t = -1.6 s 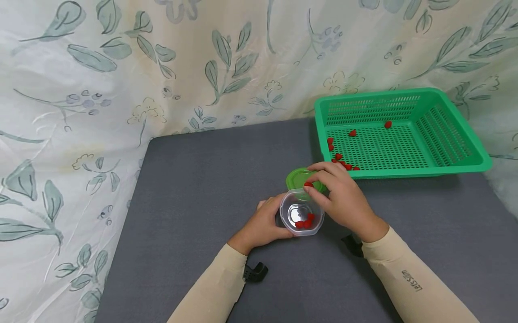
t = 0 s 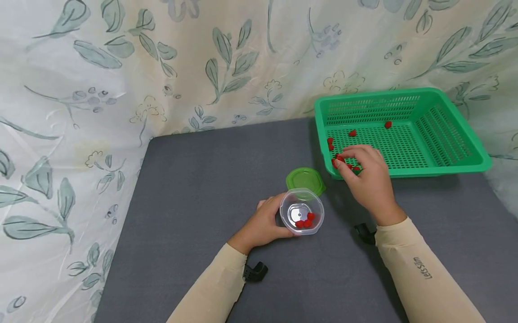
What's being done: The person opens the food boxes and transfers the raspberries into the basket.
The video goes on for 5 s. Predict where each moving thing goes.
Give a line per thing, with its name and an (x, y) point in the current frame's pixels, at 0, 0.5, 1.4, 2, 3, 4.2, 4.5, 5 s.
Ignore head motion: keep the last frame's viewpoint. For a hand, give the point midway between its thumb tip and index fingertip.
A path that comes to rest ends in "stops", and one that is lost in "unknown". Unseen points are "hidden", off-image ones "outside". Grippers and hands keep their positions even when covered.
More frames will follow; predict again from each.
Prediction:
right hand: (341, 161) (340, 160) (317, 180) (306, 200) (306, 221) (310, 218) (311, 220) (307, 216)

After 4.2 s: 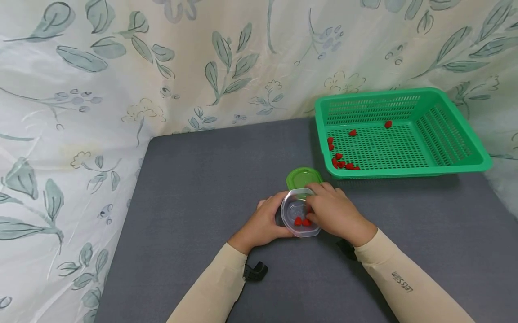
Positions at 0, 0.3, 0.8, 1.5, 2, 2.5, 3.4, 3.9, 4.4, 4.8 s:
red raspberry: hidden hidden (306, 208) (302, 202) (302, 195) (304, 188) (321, 171) (333, 162) stops
right hand: (310, 217) (311, 219) (307, 216) (303, 206) (303, 200) (306, 193) (323, 175) (334, 166) stops

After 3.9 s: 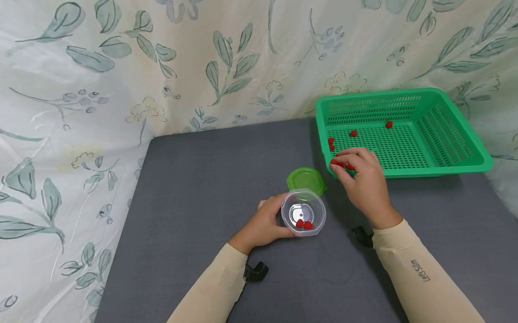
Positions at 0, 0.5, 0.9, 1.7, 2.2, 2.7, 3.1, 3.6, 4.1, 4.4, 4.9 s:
right hand: (335, 166) (338, 163) (338, 165) (320, 178) (307, 196) (306, 210) (309, 220) (310, 222) (308, 224) (307, 223) (311, 227)

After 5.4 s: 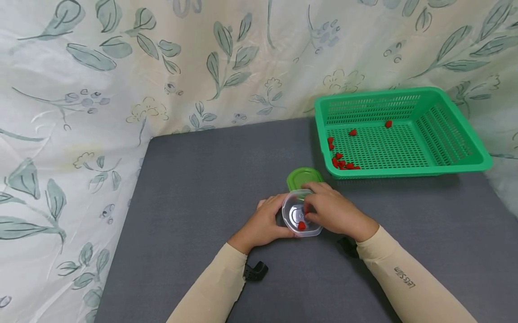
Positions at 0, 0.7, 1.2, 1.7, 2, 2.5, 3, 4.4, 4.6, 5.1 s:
red raspberry: (306, 211) (303, 202) (302, 196) (302, 190) (304, 186) (310, 178) (316, 172) (336, 158) hidden hidden
right hand: (309, 219) (305, 208) (303, 202) (303, 195) (305, 191) (311, 183) (318, 176) (338, 160) stops

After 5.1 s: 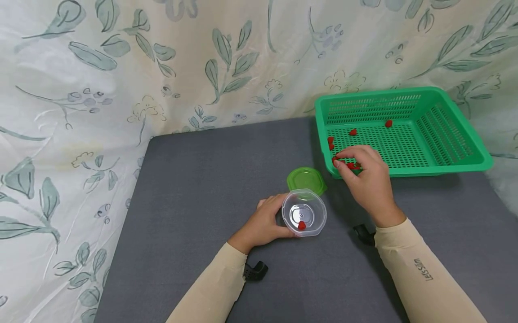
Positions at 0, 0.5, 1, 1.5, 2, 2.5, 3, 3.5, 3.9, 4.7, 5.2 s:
red raspberry: (302, 225) (302, 225) (302, 225) (302, 225) (302, 225) (302, 225) (302, 225) (300, 222) (301, 218) (302, 212) (300, 202)
right hand: (339, 160) (331, 167) (319, 176) (309, 189) (305, 203) (304, 217) (305, 222) (303, 223) (305, 221) (306, 215) (304, 204)

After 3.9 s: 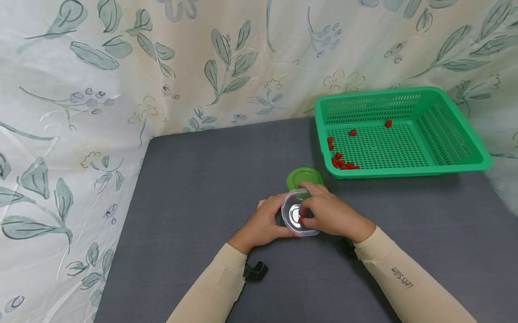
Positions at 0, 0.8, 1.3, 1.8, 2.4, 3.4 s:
red raspberry: (301, 219) (303, 212) (301, 203) (304, 190) (318, 174) (336, 164)
right hand: (305, 222) (306, 216) (305, 205) (307, 193) (323, 176) (344, 160)

